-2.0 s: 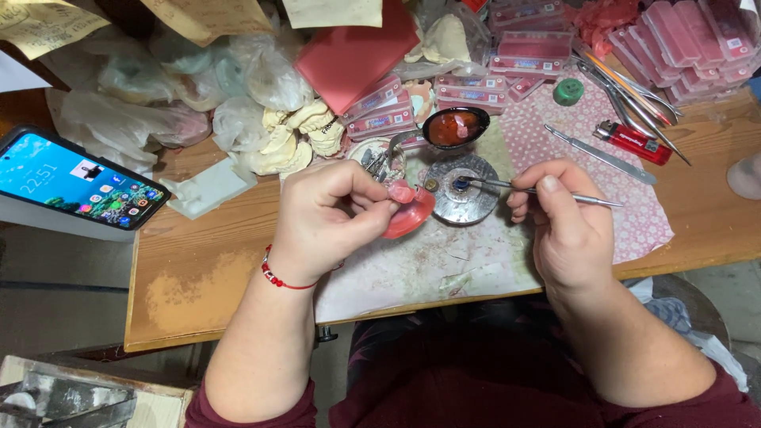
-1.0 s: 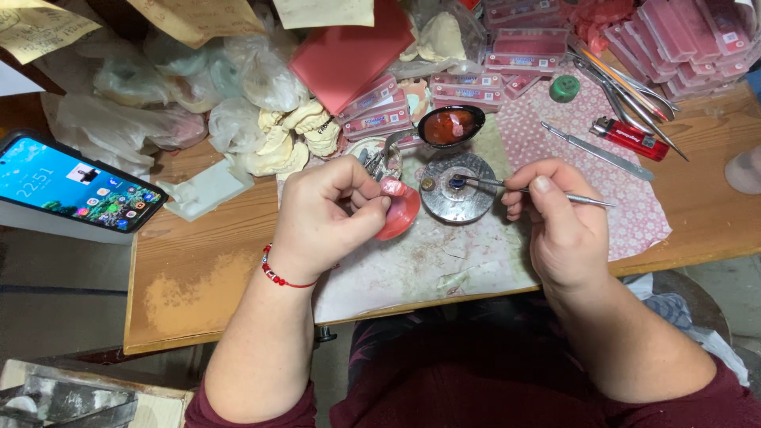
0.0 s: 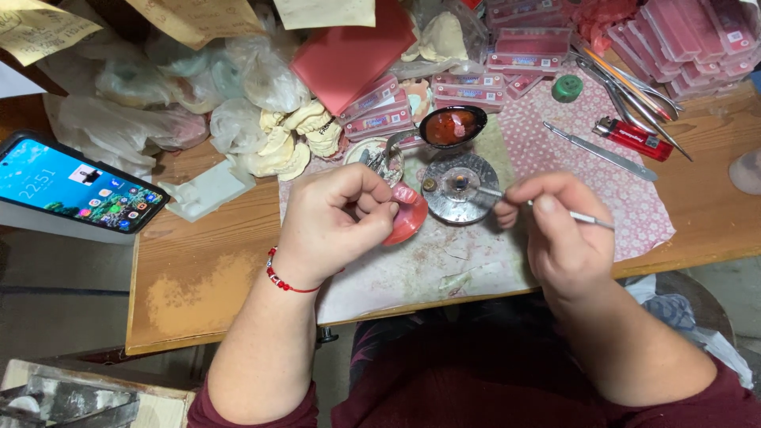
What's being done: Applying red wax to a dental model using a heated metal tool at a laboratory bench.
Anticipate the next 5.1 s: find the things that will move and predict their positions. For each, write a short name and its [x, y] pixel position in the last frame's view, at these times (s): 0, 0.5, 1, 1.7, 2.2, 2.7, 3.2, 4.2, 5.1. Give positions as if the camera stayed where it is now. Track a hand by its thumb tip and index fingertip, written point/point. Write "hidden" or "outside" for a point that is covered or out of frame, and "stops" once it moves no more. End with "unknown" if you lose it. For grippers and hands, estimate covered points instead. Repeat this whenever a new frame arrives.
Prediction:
pink and red wax dental model: [407, 213] [413, 219] [412, 219] [416, 222] [415, 219] [415, 221] [414, 222] [413, 220] [428, 230]
metal wax spatula: [542, 208] [509, 239] [509, 241] [512, 236] [516, 247] [513, 252] [512, 246] [559, 152] [503, 231]
left hand: [389, 207]/[389, 212] [403, 210]/[394, 219] [405, 210]/[395, 215] [403, 212]/[398, 217] [405, 211]/[396, 215] [402, 211]/[395, 215] [401, 213]/[395, 216] [403, 208]/[407, 201] [404, 220]/[404, 212]
right hand: [538, 202]/[510, 197] [517, 248]/[483, 230] [516, 247]/[483, 233] [520, 245]/[487, 228] [521, 252]/[487, 237] [514, 260]/[483, 241] [519, 254]/[486, 235] [553, 145]/[539, 141] [441, 254]/[483, 241]

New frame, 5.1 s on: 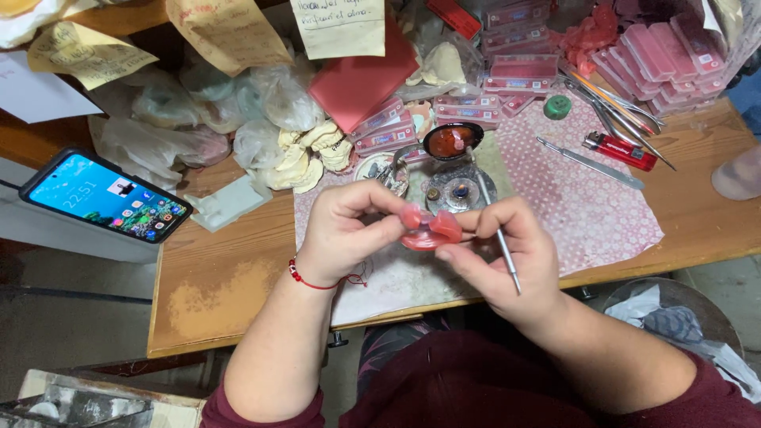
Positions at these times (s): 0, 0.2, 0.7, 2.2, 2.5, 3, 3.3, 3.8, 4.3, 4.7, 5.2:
pink and red wax dental model: [430, 229] [440, 236] [441, 232] [402, 176] [391, 174] [419, 199] [420, 202] [421, 207] [419, 204] [417, 209] [418, 214]
metal wax spatula: [497, 228] [512, 216] [496, 211] [527, 185] [526, 184] [528, 154] [529, 156] [506, 207] [508, 226] [515, 222] [510, 230]
left hand: [409, 221]/[408, 214] [426, 242]/[424, 236] [422, 234]/[418, 231] [399, 199]/[399, 204] [384, 185]/[385, 190] [414, 219]/[411, 222] [411, 224]/[410, 226] [410, 226]/[412, 229] [408, 225]/[409, 226] [406, 228]/[407, 229] [410, 229]/[404, 231]
right hand: [442, 251]/[479, 238] [458, 237]/[500, 239] [450, 219]/[471, 242] [523, 176]/[499, 179] [525, 174]/[502, 176] [527, 143]/[511, 143] [534, 145]/[518, 146] [514, 207]/[496, 200] [513, 229]/[490, 219] [521, 227]/[497, 214] [519, 241]/[490, 227]

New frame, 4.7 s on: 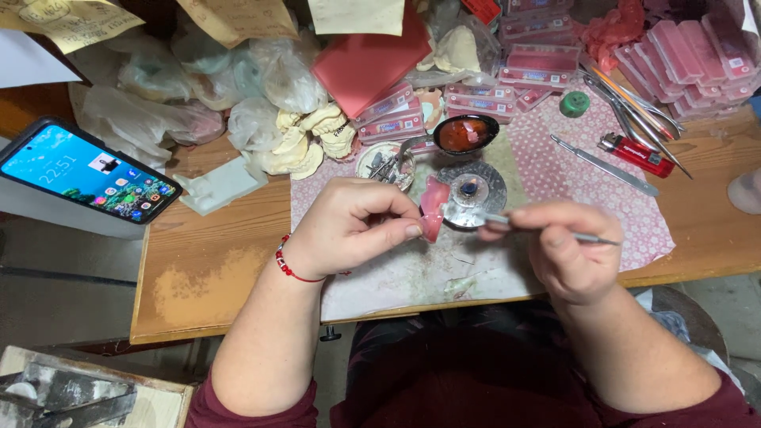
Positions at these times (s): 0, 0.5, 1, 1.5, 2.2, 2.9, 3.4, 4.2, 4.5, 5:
pink and red wax dental model: [433, 208] [434, 214] [435, 217] [400, 172] [406, 177] [407, 177] [409, 179] [410, 181] [418, 189] [419, 189]
metal wax spatula: [537, 228] [532, 237] [527, 233] [539, 190] [549, 189] [550, 189] [549, 190] [549, 191] [552, 205] [513, 228]
left hand: [420, 229]/[420, 229] [425, 229]/[417, 232] [426, 233]/[419, 234] [386, 168]/[388, 179] [397, 177]/[396, 188] [400, 175]/[398, 188] [401, 176]/[399, 189] [403, 178]/[402, 194] [409, 188]/[407, 202] [411, 193]/[408, 207]
right hand: [545, 235]/[517, 219] [542, 250]/[509, 232] [531, 248]/[499, 219] [536, 180]/[520, 180] [553, 174]/[532, 178] [553, 177]/[532, 179] [551, 180]/[533, 180] [551, 182]/[535, 181] [554, 194]/[524, 190] [519, 227]/[488, 224]

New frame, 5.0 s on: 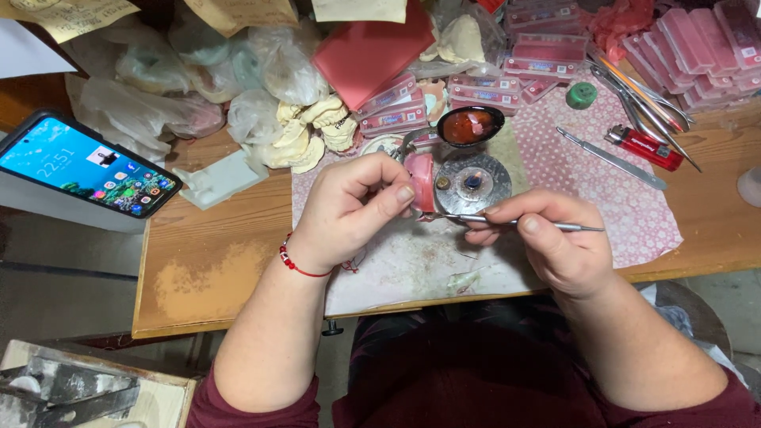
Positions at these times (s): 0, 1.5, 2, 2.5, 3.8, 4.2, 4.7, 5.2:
pink and red wax dental model: [421, 183] [417, 182] [417, 183] [418, 186] [417, 185] [414, 183] [408, 174] [405, 174]
metal wax spatula: [517, 222] [519, 224] [522, 227] [521, 223] [527, 223] [555, 191] [566, 158] [545, 214]
left hand: [413, 186]/[410, 201] [409, 184]/[408, 198] [406, 183]/[406, 198] [406, 184]/[407, 197] [406, 182]/[407, 196] [397, 182]/[399, 194] [392, 172]/[395, 184] [393, 173]/[392, 183]
right hand: [523, 222]/[491, 219] [526, 224]/[496, 219] [528, 230]/[497, 224] [526, 230]/[493, 221] [528, 226]/[495, 217] [553, 188]/[526, 175] [556, 156]/[544, 148] [542, 212]/[520, 202]

